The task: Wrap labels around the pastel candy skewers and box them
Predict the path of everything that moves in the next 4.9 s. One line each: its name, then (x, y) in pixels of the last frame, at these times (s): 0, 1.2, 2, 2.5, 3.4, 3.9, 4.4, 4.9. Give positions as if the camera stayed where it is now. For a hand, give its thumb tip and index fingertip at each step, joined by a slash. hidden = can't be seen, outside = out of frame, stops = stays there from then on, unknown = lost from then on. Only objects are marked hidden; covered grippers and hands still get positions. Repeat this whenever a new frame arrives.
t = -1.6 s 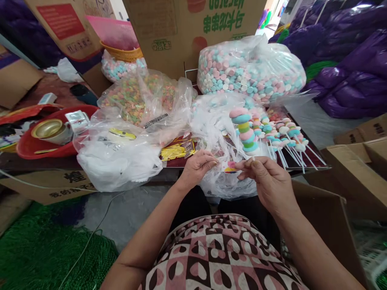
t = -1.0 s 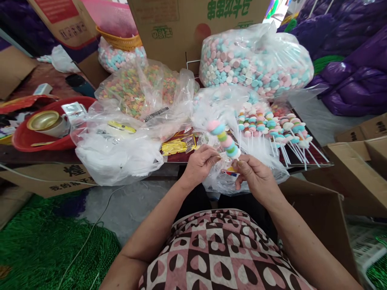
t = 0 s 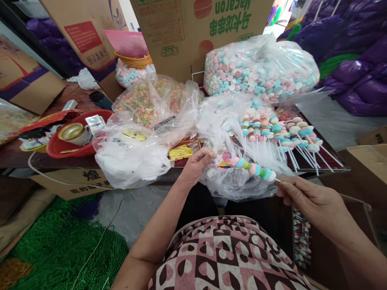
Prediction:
pastel candy skewer: (254, 169) (242, 172) (231, 157) (232, 149) (229, 147) (220, 154) (219, 154) (236, 163)
printed clear candy wrapper: (223, 160) (234, 169) (227, 152) (232, 148) (227, 145) (217, 150) (218, 150) (237, 159)
left hand: (213, 155)/(214, 158) (233, 160)/(231, 161) (236, 146)/(236, 140) (243, 161)/(242, 153) (241, 165)/(232, 174) (228, 151)/(231, 145) (232, 159)/(238, 166) (240, 179)/(237, 193)
right hand: (278, 183)/(273, 187) (264, 184)/(261, 190) (243, 176)/(238, 178) (239, 177)/(232, 178) (244, 174)/(239, 178) (236, 178)/(232, 182) (228, 180)/(226, 187) (232, 165)/(226, 158)

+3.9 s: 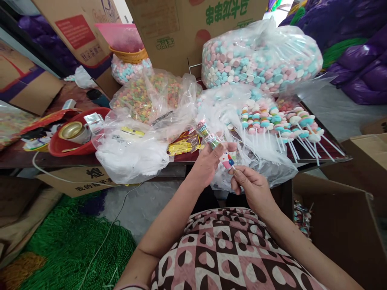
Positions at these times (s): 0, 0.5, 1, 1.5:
pastel candy skewer: (216, 147) (216, 147) (233, 154) (221, 145)
printed clear candy wrapper: (213, 143) (215, 142) (233, 150) (222, 142)
left hand: (224, 142)/(228, 137) (229, 151)/(235, 158) (236, 170)/(234, 184) (216, 158)/(216, 167)
right hand: (234, 170)/(229, 174) (225, 172)/(224, 179) (228, 156)/(223, 151) (211, 152)/(215, 147)

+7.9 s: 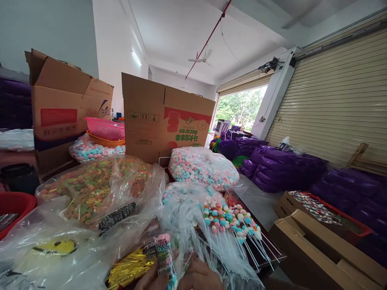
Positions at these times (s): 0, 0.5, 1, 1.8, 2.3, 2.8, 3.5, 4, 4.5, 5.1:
pastel candy skewer: (166, 259) outside outside hidden hidden hidden hidden hidden hidden hidden
printed clear candy wrapper: (164, 256) outside outside hidden hidden hidden hidden hidden hidden hidden
printed clear candy wrapper: hidden hidden hidden (202, 289) (198, 279) (197, 272) (207, 274) (210, 282) outside (212, 267)

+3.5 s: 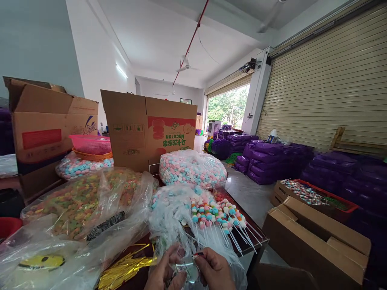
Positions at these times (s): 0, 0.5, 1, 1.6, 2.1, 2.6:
pastel candy skewer: hidden hidden hidden (232, 212) (233, 212) (229, 224)
printed clear candy wrapper: (187, 264) (189, 270) (197, 280) (191, 257) (186, 252) (183, 249)
right hand: (196, 253)/(196, 265) (198, 264)/(199, 275) (205, 258)/(206, 269) (237, 215)/(240, 218) (241, 217)/(242, 222) (246, 244)/(242, 244)

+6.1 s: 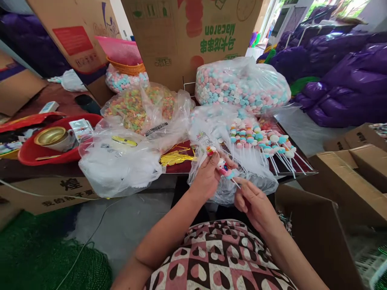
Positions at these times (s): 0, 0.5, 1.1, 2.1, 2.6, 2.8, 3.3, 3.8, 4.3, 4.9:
pastel candy skewer: (220, 164) (216, 165) (211, 165) (214, 168) (213, 166) (215, 169) (213, 169) (213, 170) (215, 173) (217, 176)
printed clear candy wrapper: (215, 157) (209, 155) (205, 158) (207, 161) (205, 157) (209, 159) (207, 163) (208, 164) (211, 166) (213, 169)
left hand: (220, 151)/(224, 156) (214, 150)/(219, 145) (201, 141)/(207, 149) (206, 145)/(209, 147) (212, 149)/(214, 155) (223, 160)/(222, 161) (203, 150)/(207, 154) (209, 154)/(214, 160) (212, 156)/(218, 161) (213, 157)/(217, 163)
right hand: (239, 184)/(231, 185) (237, 181)/(232, 186) (228, 186)/(225, 194) (233, 185)/(228, 189) (226, 185)/(223, 185) (228, 184)/(221, 187) (228, 186)/(223, 189) (227, 183)/(226, 180) (228, 180)/(223, 180) (230, 181)/(227, 184)

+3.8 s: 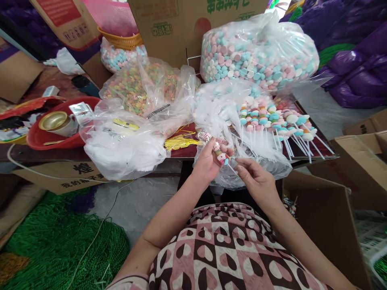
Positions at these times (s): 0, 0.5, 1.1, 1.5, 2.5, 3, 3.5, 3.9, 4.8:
pastel candy skewer: (220, 154) (222, 156) (224, 159) (219, 151) (229, 141) (227, 139) (223, 143) (213, 148) (219, 151)
printed clear candy wrapper: (215, 147) (217, 150) (220, 152) (213, 145) (228, 139) (227, 137) (222, 141) (210, 145) (217, 148)
left hand: (216, 136)/(221, 142) (219, 139)/(225, 143) (220, 140)/(224, 146) (216, 131)/(217, 136) (234, 156)/(233, 157) (233, 156)/(233, 158) (227, 152)/(227, 157) (222, 141)/(223, 143) (229, 147)/(229, 144)
right hand: (235, 166)/(233, 164) (237, 164)/(230, 164) (238, 165)/(235, 168) (233, 171)/(227, 173) (239, 165)/(231, 164) (238, 167)/(233, 159) (237, 161)/(229, 164) (241, 164)/(236, 156) (229, 166)/(230, 169)

